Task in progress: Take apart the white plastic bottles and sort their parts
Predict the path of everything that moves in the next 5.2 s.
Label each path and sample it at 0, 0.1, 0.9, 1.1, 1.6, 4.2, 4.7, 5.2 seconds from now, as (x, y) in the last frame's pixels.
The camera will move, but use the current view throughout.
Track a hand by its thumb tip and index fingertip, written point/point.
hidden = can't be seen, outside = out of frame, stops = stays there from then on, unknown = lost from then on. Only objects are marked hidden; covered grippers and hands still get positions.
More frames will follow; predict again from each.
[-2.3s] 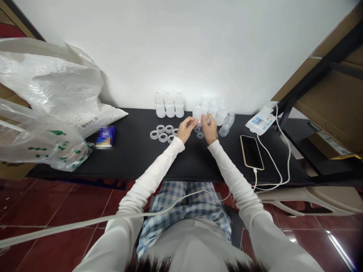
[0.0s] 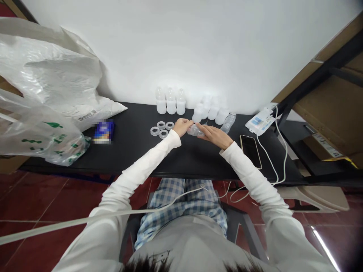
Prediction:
white plastic bottle: (181, 106) (181, 106) (181, 106) (181, 106) (181, 106) (182, 114) (179, 109) (188, 108)
clear bottle cap: (195, 131) (195, 133) (231, 119) stops
clear bottle cap: (181, 94) (181, 94) (181, 94) (181, 94) (181, 94) (181, 94) (186, 128) (218, 113)
white screw ring: (191, 130) (191, 132) (184, 121) (190, 125) (177, 127) hidden hidden hidden
white screw ring: (181, 99) (181, 99) (181, 99) (181, 99) (181, 99) (181, 99) (185, 129) (215, 112)
clear silicone nipple: hidden hidden (190, 122) (195, 126) (187, 126) (193, 132) stops
left hand: (193, 122)/(189, 128) (194, 124)/(189, 128) (183, 119)/(180, 123) (189, 121)/(185, 126) (175, 116)/(177, 126) (174, 102)/(177, 112) (181, 114)/(175, 107) (186, 116)/(184, 108)
right hand: (198, 136)/(194, 124) (201, 137)/(194, 129) (226, 125)/(234, 123) (206, 125)/(208, 118) (190, 128)/(187, 128) (206, 117)/(207, 109) (187, 125)/(183, 125) (216, 109)/(212, 106)

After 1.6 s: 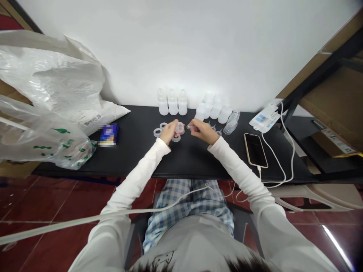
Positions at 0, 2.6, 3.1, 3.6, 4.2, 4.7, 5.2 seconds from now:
white plastic bottle: (183, 107) (185, 115) (181, 109) (190, 108) stops
clear bottle cap: (183, 94) (183, 94) (189, 128) (220, 112) (200, 119) (202, 117) (200, 122)
white screw ring: (183, 99) (183, 99) (188, 129) (217, 111) (197, 119) (198, 117) (197, 122)
clear silicone nipple: (189, 127) (196, 132) stops
left hand: (177, 117)/(180, 127) (176, 103)/(179, 113) (183, 114)/(177, 108) (189, 116)/(186, 108) (196, 114)/(197, 117) (200, 119)/(196, 114) (199, 115)/(193, 123)
right hand: (193, 129)/(190, 128) (208, 117)/(209, 109) (189, 126)/(186, 125) (218, 109)/(214, 106) (200, 127)/(200, 120) (207, 111)/(204, 116) (204, 115)/(203, 124)

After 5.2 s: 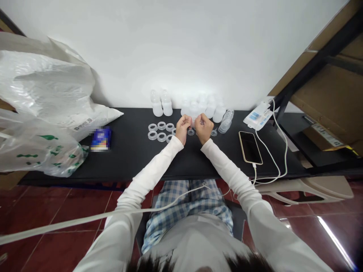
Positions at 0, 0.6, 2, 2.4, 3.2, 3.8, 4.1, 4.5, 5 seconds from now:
clear bottle cap: (195, 122) (191, 130) (199, 123) (201, 121) (201, 127) (229, 117) stops
white screw ring: (191, 122) (186, 127) (193, 124) (195, 121) (181, 124) (183, 121) (191, 123) (190, 130) (143, 135)
clear silicone nipple: hidden hidden hidden hidden (187, 126) (188, 119) (195, 122) (192, 129) (224, 132)
left hand: (193, 115)/(188, 124) (191, 117)/(184, 124) (193, 115)/(189, 124) (198, 115)/(195, 124) (185, 117)/(180, 122) (184, 119)/(180, 123) (194, 121)/(186, 117) (193, 121)/(189, 129) (145, 134)/(136, 133)
right hand: (198, 114)/(198, 124) (196, 128)/(186, 127) (194, 127)/(196, 121) (202, 115)/(201, 118) (205, 132)/(201, 132) (223, 120)/(225, 114) (196, 122)/(196, 119) (194, 129)/(195, 130) (223, 133)/(222, 130)

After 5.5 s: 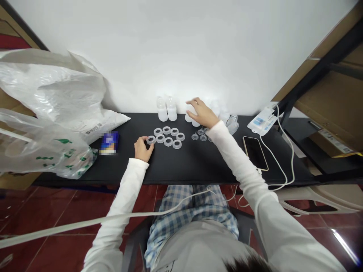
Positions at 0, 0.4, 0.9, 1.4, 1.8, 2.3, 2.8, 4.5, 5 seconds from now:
white plastic bottle: (172, 113) (173, 113) (191, 125) (187, 126) (173, 123) (180, 127) (197, 129) (188, 116) (189, 116)
clear bottle cap: (171, 100) (172, 101) (210, 124) (209, 128) (247, 116) (234, 121) stops
white screw ring: (171, 106) (185, 114) (204, 124) (201, 127) (183, 121) (190, 126) (210, 128) (224, 124) (213, 125)
clear silicone nipple: hidden hidden hidden hidden (190, 120) (197, 125) hidden (231, 127) (220, 126)
left hand: (152, 144)/(148, 138) (151, 145)/(145, 134) (194, 131)/(186, 117) (183, 111)/(182, 125) (165, 114)/(169, 124) (172, 118)/(175, 126) (190, 121)/(188, 126) (190, 127)/(183, 119) (191, 120)/(183, 112)
right hand: (189, 112)/(187, 104) (171, 107)/(171, 99) (208, 113)/(210, 122) (209, 133)/(205, 134) (237, 118)/(240, 109) (225, 120)/(225, 115) (213, 112)/(206, 123) (222, 129)/(227, 120) (211, 126)/(215, 121)

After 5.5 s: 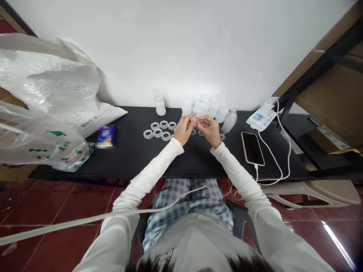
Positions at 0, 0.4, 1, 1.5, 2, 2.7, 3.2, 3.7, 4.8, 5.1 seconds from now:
white plastic bottle: (161, 107) (161, 107) (161, 107) (160, 107) (193, 125) (182, 134) (195, 125) (179, 135) (171, 118) (177, 120)
clear bottle cap: (158, 94) (158, 94) (158, 94) (157, 94) (209, 124) (204, 135) (215, 124) (202, 136) (244, 101) (234, 111)
white screw ring: (194, 120) (166, 136) (152, 133) hidden hidden hidden hidden hidden hidden hidden
white screw ring: (159, 100) (159, 100) (159, 100) (158, 100) (203, 125) (198, 135) (208, 125) (196, 136) (177, 109) (186, 116)
clear silicone nipple: (199, 122) (208, 130) (208, 139) stops
clear silicone nipple: hidden hidden hidden hidden hidden hidden hidden hidden (180, 103) (193, 112)
left hand: (195, 119)/(196, 115) (167, 129)/(166, 133) (161, 132)/(155, 129) (164, 106)/(155, 101) (195, 130)/(197, 120) (192, 119)/(189, 136) (196, 118)/(195, 119) (187, 121)/(183, 139) (169, 111)/(172, 112) (180, 120)/(179, 116)
right hand: (194, 122)/(195, 119) (202, 131)/(201, 127) (211, 139)/(207, 132) (222, 140)/(216, 137) (204, 110)/(200, 122) (197, 142)/(199, 134) (216, 111)/(207, 122) (194, 147)/(194, 138) (236, 100)/(240, 98) (232, 102)/(232, 106)

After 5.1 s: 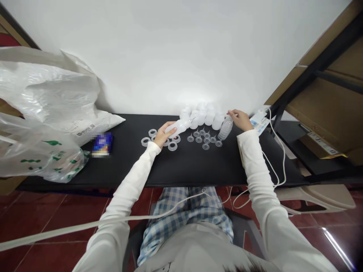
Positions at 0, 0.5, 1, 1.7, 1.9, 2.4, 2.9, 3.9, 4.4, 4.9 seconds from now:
white plastic bottle: (175, 128) (189, 131) (184, 129) (170, 125) (172, 121) (175, 114) stops
white screw ring: (184, 124) (202, 129) (199, 130) (203, 129) (213, 134) (210, 137) (192, 130) (132, 143) stops
clear silicone nipple: (190, 120) hidden hidden (209, 131) (220, 136) (215, 136) (195, 130) (215, 146) stops
left hand: (178, 128)/(177, 124) (192, 130)/(189, 126) (183, 119)/(185, 126) (168, 110)/(169, 119) unknown
right hand: (227, 110)/(228, 114) (203, 115)/(198, 128) (195, 133)/(195, 129) (198, 136)/(203, 124) (210, 136)/(216, 130) (208, 132)/(213, 137) (196, 123)/(196, 131) (214, 149)/(212, 143) (226, 145)/(226, 143) (225, 145)/(225, 143)

